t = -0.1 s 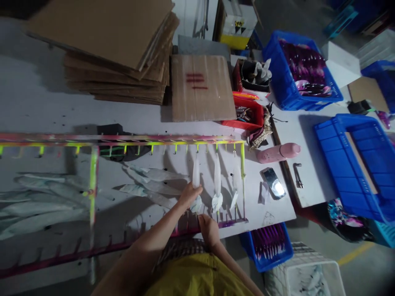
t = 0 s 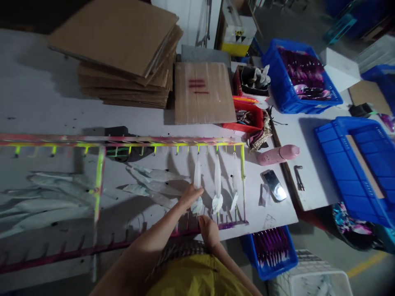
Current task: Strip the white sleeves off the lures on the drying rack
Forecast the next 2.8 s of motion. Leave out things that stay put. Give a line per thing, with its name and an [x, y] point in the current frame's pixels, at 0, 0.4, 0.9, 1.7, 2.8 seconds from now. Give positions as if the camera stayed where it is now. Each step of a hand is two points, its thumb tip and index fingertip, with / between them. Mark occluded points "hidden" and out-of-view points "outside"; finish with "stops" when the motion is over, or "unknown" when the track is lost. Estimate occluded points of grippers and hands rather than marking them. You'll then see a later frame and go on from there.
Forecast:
yellow and pink metal drying rack: [98, 191] [97, 199] [101, 193] stops
white-sleeved lure: hidden hidden hidden [125, 184] [158, 196]
left hand: [204, 191]/[203, 191] [158, 146]/[148, 136] [165, 206]/[173, 192] [133, 195]/[132, 187] [165, 205]/[164, 197]
right hand: [202, 217]/[198, 222] [209, 226]/[204, 223] [223, 249]/[218, 243] [175, 226]/[174, 228] [174, 222]/[175, 222]

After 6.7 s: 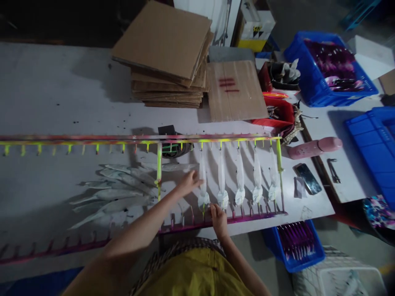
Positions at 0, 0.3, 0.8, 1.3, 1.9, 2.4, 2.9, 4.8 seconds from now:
white-sleeved lure: [173, 168] [172, 170] [178, 180] [156, 188] [159, 195] [164, 189] [179, 182] [183, 187]
left hand: [200, 182]/[196, 175] [185, 170]/[185, 169] [184, 167]/[184, 168] [170, 190]/[163, 184] [167, 198]/[162, 191] [174, 191]/[167, 188] [184, 180]/[183, 178] [135, 204]/[148, 189]
right hand: [213, 206]/[208, 210] [205, 213]/[200, 217] [179, 220]/[182, 220] [184, 219]/[184, 220] [183, 217]/[184, 217] [184, 216]/[185, 217] [185, 215]/[183, 221] unknown

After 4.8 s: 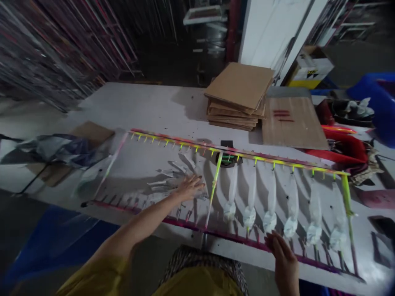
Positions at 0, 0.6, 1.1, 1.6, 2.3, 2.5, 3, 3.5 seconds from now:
white-sleeved lure: hidden [196, 171] [179, 169] [183, 190] [185, 185] [190, 183] [205, 181] [202, 183]
left hand: [192, 195]/[203, 185] [192, 169]/[197, 169] [177, 182]/[180, 177] [189, 191]/[187, 189] [191, 190]/[190, 187] [193, 190]/[193, 186] [206, 184]/[204, 186] [206, 185]/[204, 187]

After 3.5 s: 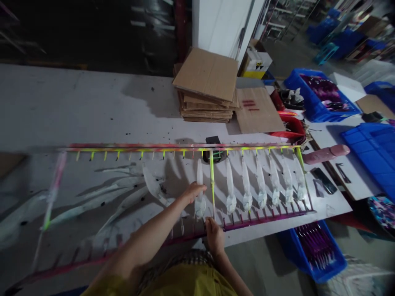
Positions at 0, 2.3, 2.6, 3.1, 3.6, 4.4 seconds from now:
white-sleeved lure: [155, 187] [163, 202] [166, 200] [182, 188] [186, 191] [186, 191]
white-sleeved lure: [125, 206] [125, 206] [125, 206] [125, 206] [125, 206] [112, 213]
left hand: [206, 189]/[205, 191] [171, 205]/[170, 204] [171, 202]/[170, 201] [185, 188]/[183, 193] [176, 190]/[174, 186] [112, 228]/[108, 220]
right hand: [209, 220]/[204, 223] [185, 225]/[184, 227] [183, 227]/[182, 228] [186, 222]/[183, 230] [188, 223]/[185, 223] [157, 237]/[158, 236]

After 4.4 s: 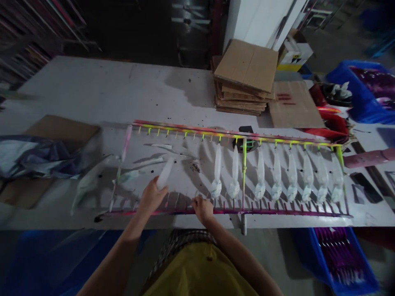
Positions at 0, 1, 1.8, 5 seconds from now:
white-sleeved lure: [164, 176] [180, 175] [198, 168] [200, 169]
left hand: [168, 185]/[164, 179] [188, 177]/[185, 174] [202, 169]/[201, 169] [184, 168]/[182, 171]
right hand: [194, 204]/[194, 203] [194, 199]/[195, 201] [198, 198]/[196, 203] [182, 198]/[177, 205]

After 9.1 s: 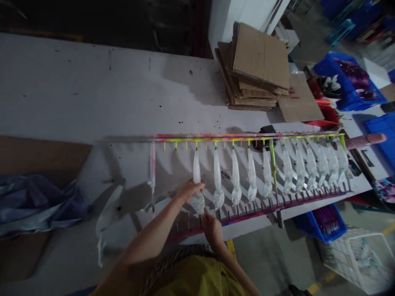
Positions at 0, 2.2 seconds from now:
white-sleeved lure: [162, 198] [174, 186]
right hand: [204, 216]/[202, 224] [173, 229]/[178, 227]

